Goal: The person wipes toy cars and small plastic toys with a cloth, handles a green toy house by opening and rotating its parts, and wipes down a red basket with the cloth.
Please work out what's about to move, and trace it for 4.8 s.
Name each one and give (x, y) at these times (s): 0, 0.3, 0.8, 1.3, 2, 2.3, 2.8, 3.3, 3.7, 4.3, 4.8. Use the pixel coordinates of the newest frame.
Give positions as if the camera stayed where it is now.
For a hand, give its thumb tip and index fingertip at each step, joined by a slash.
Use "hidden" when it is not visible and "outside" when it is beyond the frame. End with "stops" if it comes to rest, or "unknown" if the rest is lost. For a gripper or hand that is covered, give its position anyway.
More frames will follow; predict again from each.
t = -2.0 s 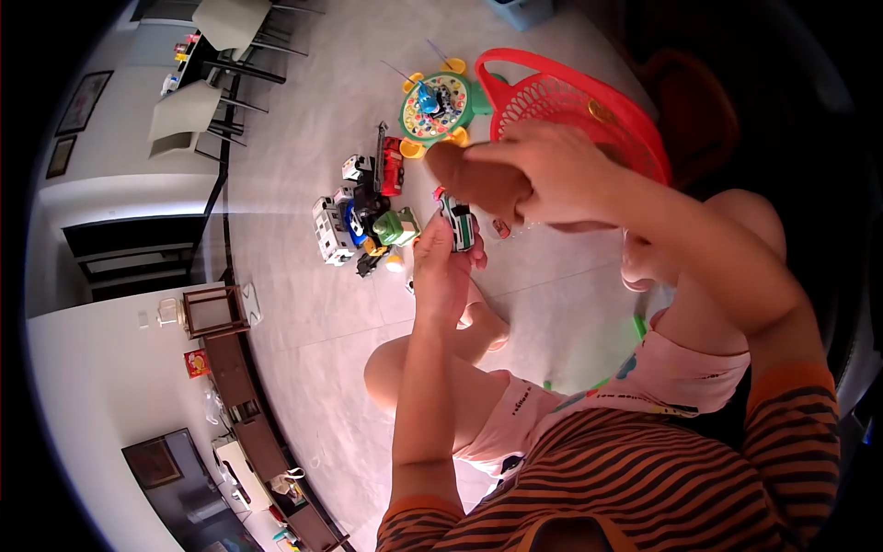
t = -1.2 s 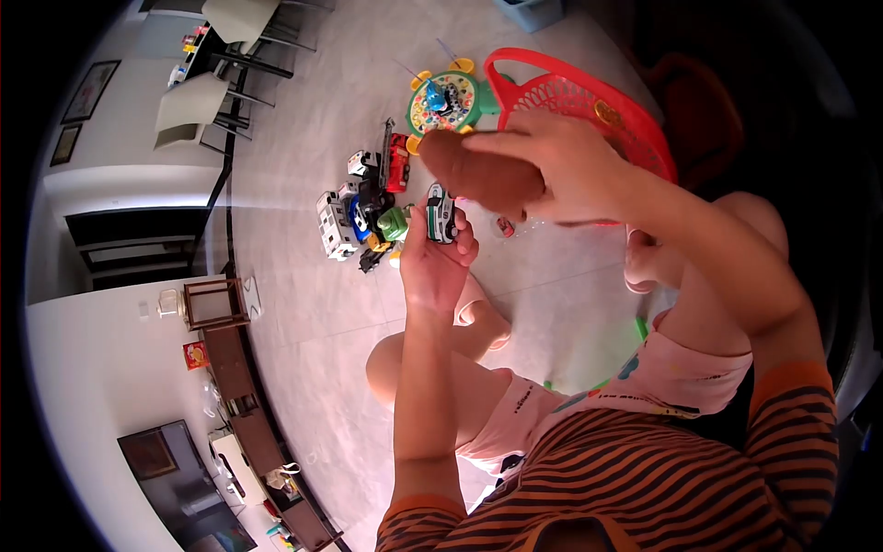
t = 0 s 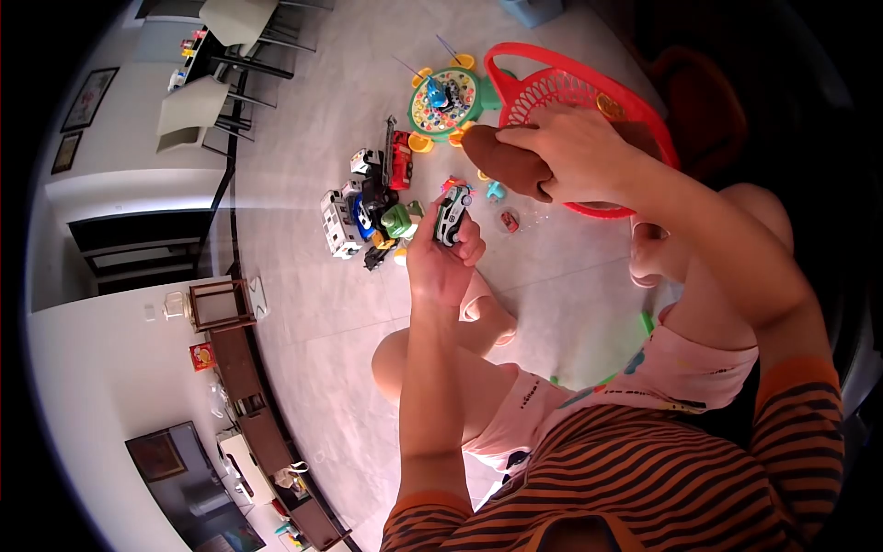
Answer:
brown cloth: (513, 163) (501, 181) (497, 179) (510, 159) (510, 150) (499, 193) (501, 218) (498, 217) (507, 160) (502, 176) (501, 179)
white and green toy car: (451, 214) (443, 214) (449, 207) (461, 198) (465, 197) (470, 217) (433, 196) (433, 217) (444, 196) stops
left hand: (431, 204)/(461, 185) (424, 208)/(449, 192) (428, 204)/(450, 190) (454, 208)/(462, 187) (462, 206)/(463, 181) (458, 210)/(461, 182) (447, 212)/(438, 179) (447, 214)/(431, 203) (423, 209)/(417, 177) (416, 203)/(417, 186) (418, 206)/(418, 185)
right hand: (545, 180)/(511, 140) (536, 196)/(495, 153) (534, 196)/(495, 152) (538, 175)/(518, 143) (541, 168)/(510, 128) (536, 205)/(496, 172) (547, 229)/(487, 197) (533, 223)/(487, 189) (542, 177)/(510, 141) (538, 194)/(495, 150) (539, 202)/(492, 154)

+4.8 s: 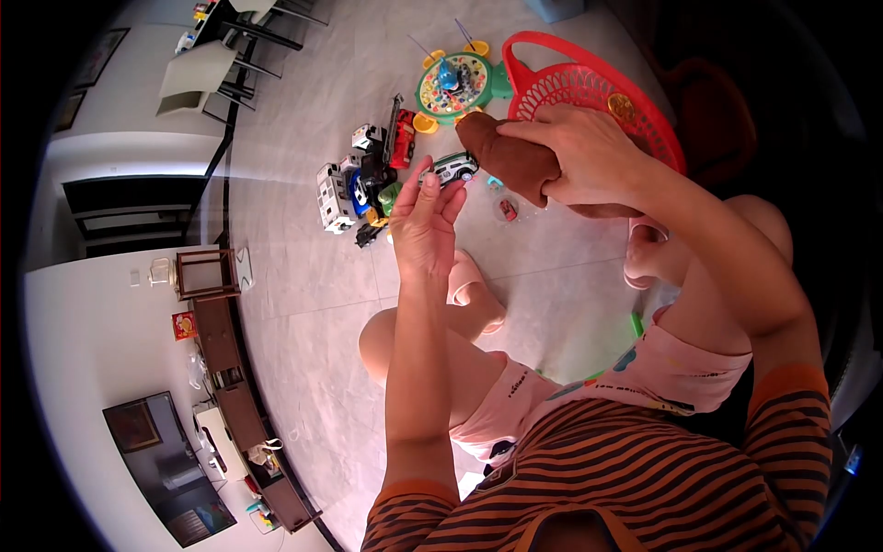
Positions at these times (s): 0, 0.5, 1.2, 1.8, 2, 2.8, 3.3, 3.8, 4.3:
brown cloth: (516, 159) (504, 204) (507, 214) (521, 183) (521, 175) (540, 173) (558, 183) (553, 192) (569, 208)
white and green toy car: (453, 170) (431, 172) (457, 164) (438, 178) (438, 176) (455, 191) (444, 190) (440, 189) (454, 188)
left hand: (429, 176)/(429, 157) (438, 184)/(437, 151) (445, 182)/(449, 151) (415, 174)/(434, 152) (412, 174)/(438, 158) (433, 172)/(462, 173) (425, 174)/(450, 189) (418, 175)/(448, 179) (425, 172)/(454, 173)
right hand: (552, 186)/(510, 133) (545, 225)/(491, 179) (545, 224)/(493, 185) (556, 197)/(512, 152) (558, 196)/(516, 146) (569, 193)/(529, 175) (549, 171)/(525, 158) (545, 186)/(517, 170) (526, 178)/(516, 178)

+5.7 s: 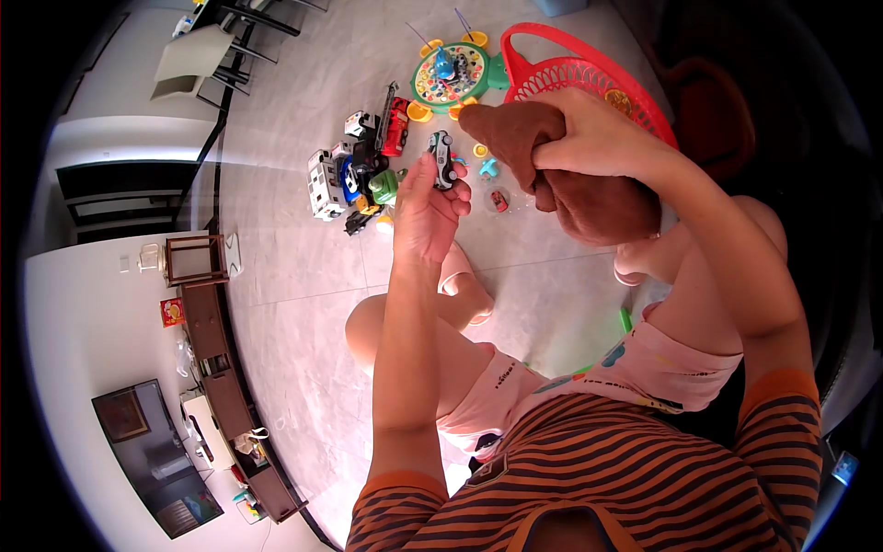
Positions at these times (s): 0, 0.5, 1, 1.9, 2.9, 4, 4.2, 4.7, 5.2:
brown cloth: (552, 168) (510, 155) (504, 160) (508, 135) (518, 149) (518, 133) (504, 145) (523, 126) (514, 159)
white and green toy car: (441, 160) (465, 169) (467, 179) (471, 166) (479, 173) (471, 156) (458, 165) (470, 150) (465, 152)
left hand: (423, 157)/(444, 158) (457, 164)/(465, 146) (484, 183)/(484, 156) (481, 179)/(477, 159) (485, 184)/(479, 167) (464, 170)/(472, 154) (466, 169)/(469, 152) stops
right hand: (541, 158)/(520, 134) (533, 173)/(500, 124) (530, 178)/(496, 129) (537, 157)/(496, 102) (554, 170)/(509, 121) (546, 158)/(511, 109) (537, 167)/(497, 111) (545, 135)/(499, 86) (524, 164)/(475, 117)

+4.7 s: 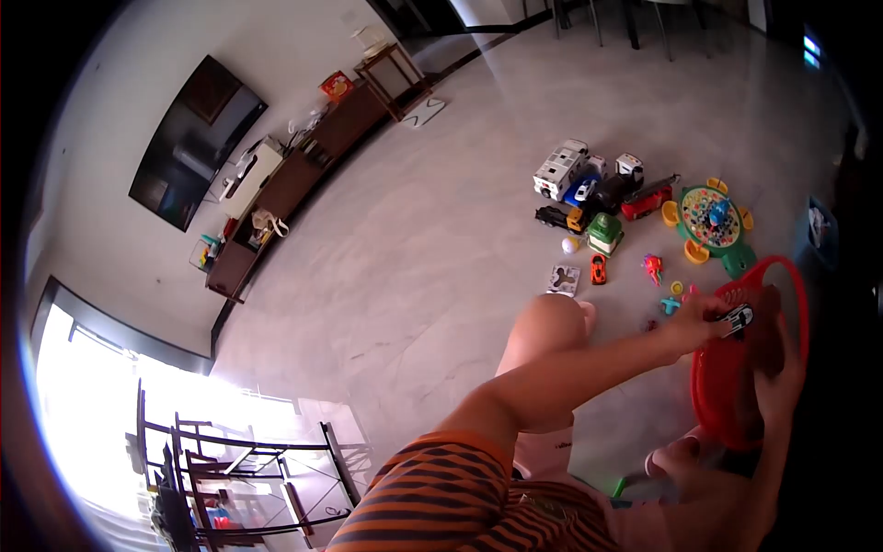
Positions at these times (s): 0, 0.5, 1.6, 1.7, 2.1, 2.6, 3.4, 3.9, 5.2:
brown cloth: (763, 345) (747, 356) (744, 354) (754, 352) (755, 351) (762, 349) (760, 347) (752, 353) (748, 347)
right hand: (763, 362)/(781, 315) (744, 363)/(762, 316) (741, 372)/(757, 323) (749, 370)/(767, 322) (747, 372)/(766, 322) (752, 368)/(778, 319) (757, 370)/(770, 336) (746, 362)/(767, 323) (738, 374)/(759, 339)

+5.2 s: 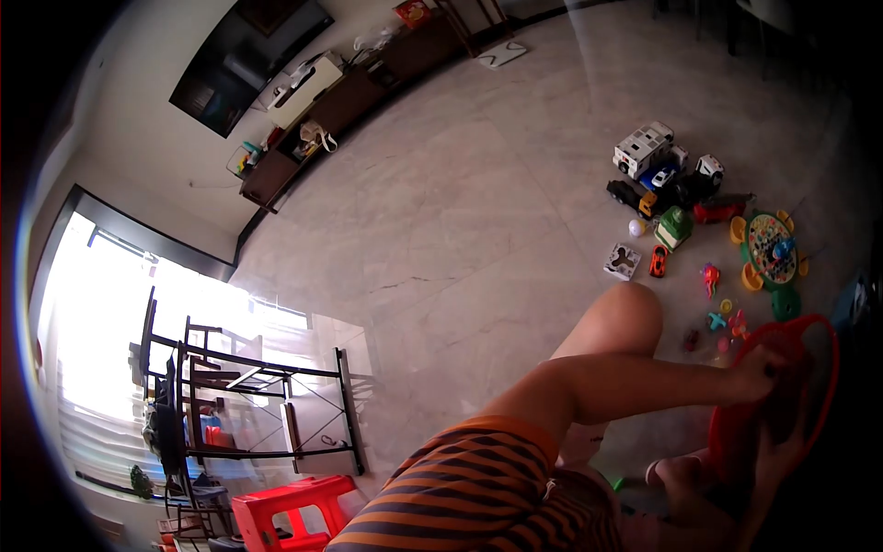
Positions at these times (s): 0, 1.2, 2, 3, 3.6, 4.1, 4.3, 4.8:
brown cloth: (786, 400) (807, 405) (836, 445) (782, 420) (791, 397) (803, 392) (806, 408) (811, 411)
white and green toy car: hidden (776, 393) (624, 295) (644, 269) stops
blue and black toy car: hidden (790, 379) (790, 379) (795, 366) (827, 396) hidden hidden hidden
left hand: (778, 383)/(788, 380) (769, 384)/(783, 371) (623, 284)/(628, 286) (761, 382)/(772, 377) (778, 391)/(780, 395) (812, 358)/(818, 358) (802, 335)/(808, 332) (795, 380)/(805, 372)
right hand: (770, 422)/(797, 396) (793, 415)/(824, 389) unknown

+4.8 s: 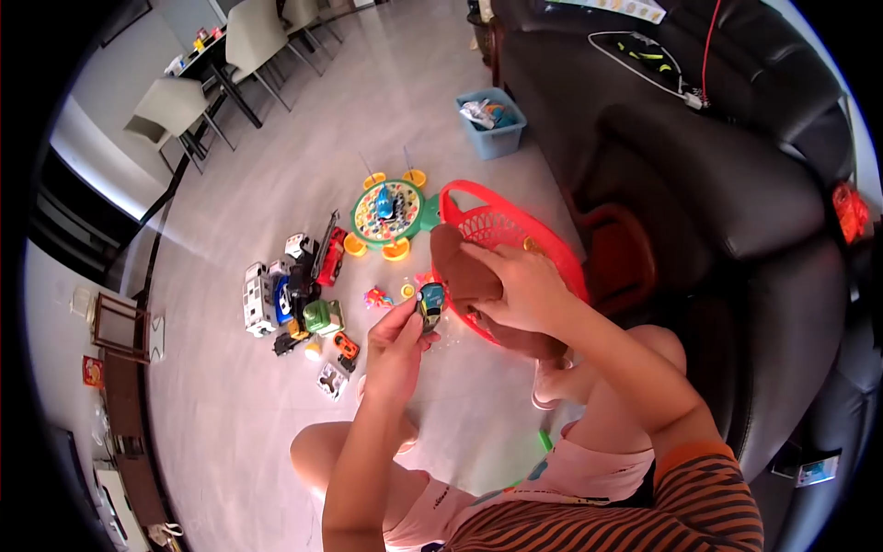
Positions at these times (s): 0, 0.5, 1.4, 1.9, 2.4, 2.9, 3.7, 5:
brown cloth: (472, 280) (455, 298) (437, 333) (441, 328) (443, 316) (447, 312) (446, 312) (451, 305)
blue and black toy car: (430, 305) (410, 330) hidden hidden (365, 347) (356, 348) (355, 343) (374, 364)
left hand: (414, 316)/(418, 293) (410, 324)/(416, 307) (394, 309)/(400, 289) (409, 317)/(415, 300) (421, 320)/(418, 291) (415, 319)/(415, 289) (410, 317)/(410, 289) (398, 307)/(430, 320)
right hand: (482, 306)/(468, 247) (466, 329)/(445, 264) (459, 361)/(429, 298) (461, 361)/(430, 296) (462, 353)/(434, 284) (465, 349)/(440, 281) (459, 345)/(439, 279) (463, 343)/(442, 272)

